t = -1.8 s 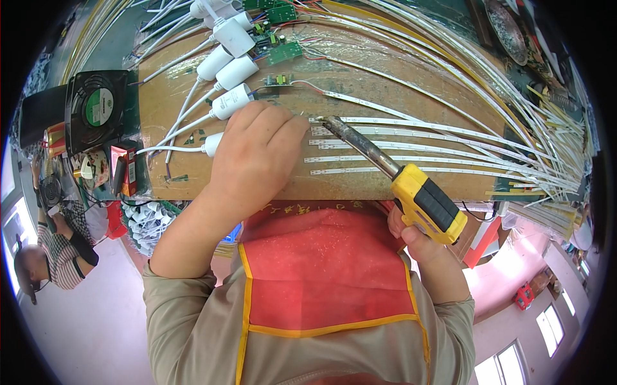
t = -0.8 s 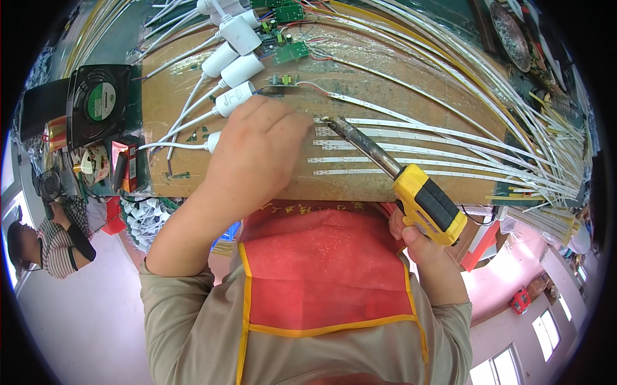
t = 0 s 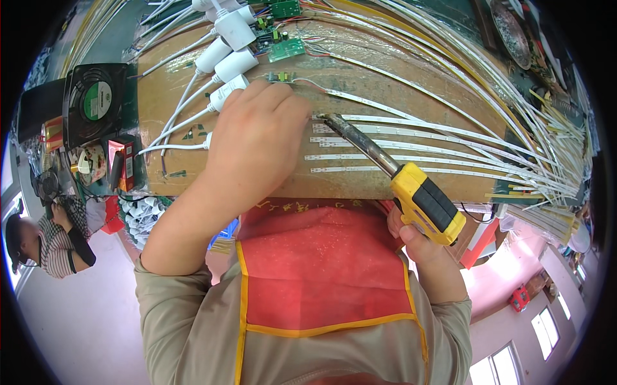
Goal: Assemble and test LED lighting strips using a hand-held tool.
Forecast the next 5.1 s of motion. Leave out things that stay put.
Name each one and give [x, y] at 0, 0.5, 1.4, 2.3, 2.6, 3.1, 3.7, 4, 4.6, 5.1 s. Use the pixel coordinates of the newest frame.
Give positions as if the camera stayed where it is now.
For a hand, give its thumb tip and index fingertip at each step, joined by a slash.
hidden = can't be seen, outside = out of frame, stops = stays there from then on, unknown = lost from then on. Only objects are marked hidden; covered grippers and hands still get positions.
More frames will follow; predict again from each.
yellow soldering gun: [413, 186] [410, 186] [421, 189] [428, 191] stops
left hand: [299, 118]/[301, 113] [299, 118]/[301, 114] [303, 117]/[303, 114] [301, 118]/[303, 115] [301, 118]/[303, 113] [282, 124]/[295, 101] [302, 118]/[308, 109] [309, 118]/[308, 112] [305, 121]/[304, 114] [304, 119]/[306, 110]
right hand: [393, 229]/[393, 217] [391, 229]/[391, 212] [400, 231]/[398, 215] [408, 232]/[407, 207] [407, 230]/[406, 214] [405, 229]/[404, 217] [406, 228]/[405, 220] [407, 227]/[406, 217] [405, 229]/[403, 218] [404, 233]/[403, 220]

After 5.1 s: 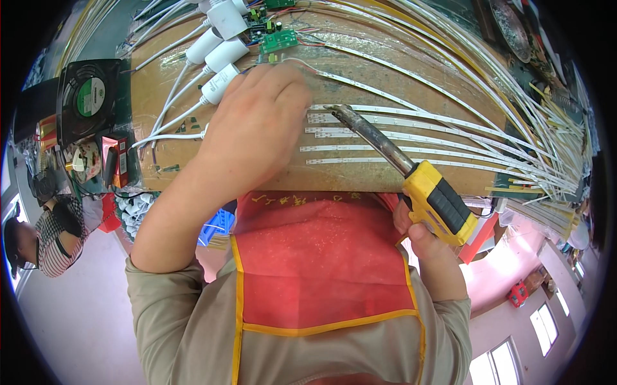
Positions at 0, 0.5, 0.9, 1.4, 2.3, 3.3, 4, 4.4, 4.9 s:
yellow soldering gun: [426, 185] [416, 181] [423, 181] [488, 160] [484, 157] [486, 155] [492, 159] [497, 161] [499, 161]
white lamp socket with cable and driver board: [206, 131] [207, 130] [207, 130] [207, 130] [195, 138] hidden [224, 21] stops
white LED strip: [398, 111] [398, 111] [398, 111] [398, 111] [404, 112] [404, 51] stops
right hand: [403, 227]/[402, 214] [395, 221]/[396, 212] [399, 225]/[401, 213] [465, 209]/[452, 151] [457, 204]/[450, 146] [462, 202]/[454, 145] [466, 207]/[454, 147] stops

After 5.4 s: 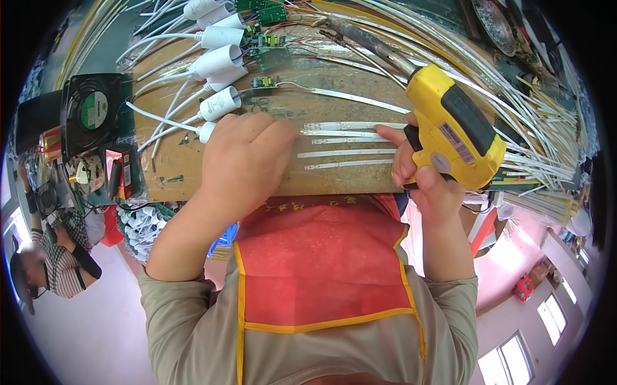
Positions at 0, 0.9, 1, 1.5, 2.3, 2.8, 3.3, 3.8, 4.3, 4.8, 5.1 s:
yellow soldering gun: [439, 106] [428, 104] [426, 97] [426, 104] [399, 191] [395, 188] [398, 189] [401, 189] stops
left hand: [285, 140]/[292, 133] [287, 131]/[299, 121] [287, 130]/[298, 120] [289, 125]/[297, 116] [285, 132]/[298, 118] [284, 131]/[297, 118] [285, 131]/[297, 117] [284, 131]/[297, 117] [283, 131]/[297, 117] [291, 126]/[296, 118] [291, 125]/[295, 117]
right hand: [415, 171]/[409, 115] [405, 170]/[396, 104] [404, 163]/[394, 100] [402, 174]/[391, 108] [375, 229]/[385, 228] [374, 226]/[382, 224] [375, 227]/[380, 222] [381, 226]/[382, 215] stops

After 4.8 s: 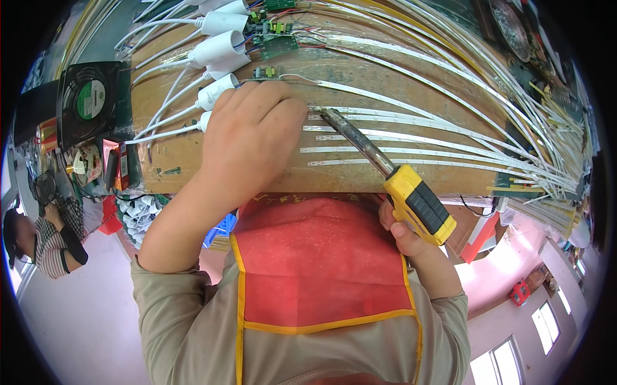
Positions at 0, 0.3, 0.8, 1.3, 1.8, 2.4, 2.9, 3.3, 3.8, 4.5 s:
yellow soldering gun: [407, 188] [408, 188] [410, 189] [410, 189] [424, 193] [422, 190] [420, 189] [418, 187] [419, 187] [412, 187]
left hand: [295, 118]/[300, 110] [295, 117]/[299, 109] [296, 113]/[300, 106] [297, 112]/[299, 107] [296, 113]/[299, 106] [296, 113]/[299, 106] [293, 115]/[300, 103] [293, 112]/[300, 97] [296, 110]/[296, 103] [298, 111]/[298, 106]
right hand: [381, 225]/[385, 218] [383, 224]/[386, 217] [388, 224]/[389, 217] [385, 227]/[388, 222] [397, 232]/[396, 212] [396, 229]/[397, 207] [395, 223]/[396, 213] [393, 221]/[395, 217] [392, 221]/[395, 218] [383, 226]/[388, 219]

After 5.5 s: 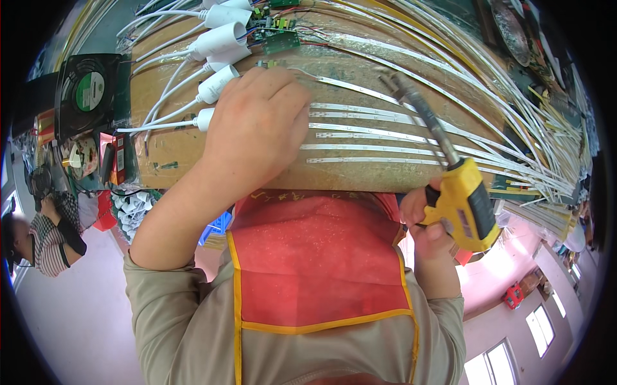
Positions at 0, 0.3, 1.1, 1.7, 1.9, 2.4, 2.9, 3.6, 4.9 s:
yellow soldering gun: [461, 185] [492, 161] [488, 161] [490, 164] [490, 165] [491, 170] [488, 169] [495, 166] [466, 184]
white lamp socket with cable and driver board: [205, 119] [204, 119] [201, 117] [223, 124] [222, 114] outside hidden hidden hidden
white lamp socket with cable and driver board: [218, 84] [218, 84] [218, 84] [218, 82] [215, 82] outside hidden hidden hidden
white LED strip: [395, 114] [395, 114] [395, 114] [403, 112] [402, 118] [420, 29] hidden hidden hidden
white LED strip: [389, 98] [389, 98] [389, 98] [392, 105] [395, 103] [414, 14] hidden hidden hidden
left hand: [299, 109]/[300, 103] [298, 109]/[298, 104] [293, 117]/[299, 101] [229, 120]/[260, 72] [237, 120]/[263, 83] outside outside [261, 116]/[274, 102] [278, 117]/[289, 109]
right hand: [433, 235]/[426, 173] [465, 210]/[456, 147] [460, 212]/[450, 147] [463, 211]/[451, 148] [464, 212]/[452, 149] [464, 214]/[456, 151] [459, 210]/[453, 149] [464, 208]/[458, 144] [430, 236]/[427, 176]

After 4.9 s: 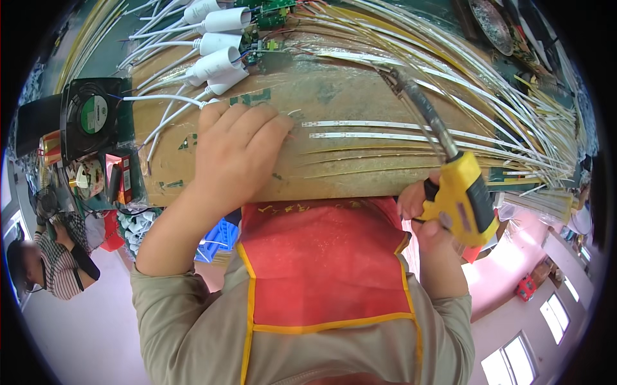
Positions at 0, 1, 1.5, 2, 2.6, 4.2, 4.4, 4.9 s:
yellow soldering gun: [460, 179] [401, 203] [400, 199] [406, 203] stops
left hand: [276, 132]/[286, 125] [286, 132]/[288, 125] [286, 131]/[289, 124] [287, 131]/[289, 123] [286, 130]/[290, 124] [291, 132]/[292, 124] [291, 132]/[292, 124] unknown
right hand: [429, 234]/[422, 176] [372, 238]/[384, 236] [372, 235]/[381, 232] [378, 238]/[383, 231] [380, 239]/[385, 232] [375, 241]/[384, 236] stops

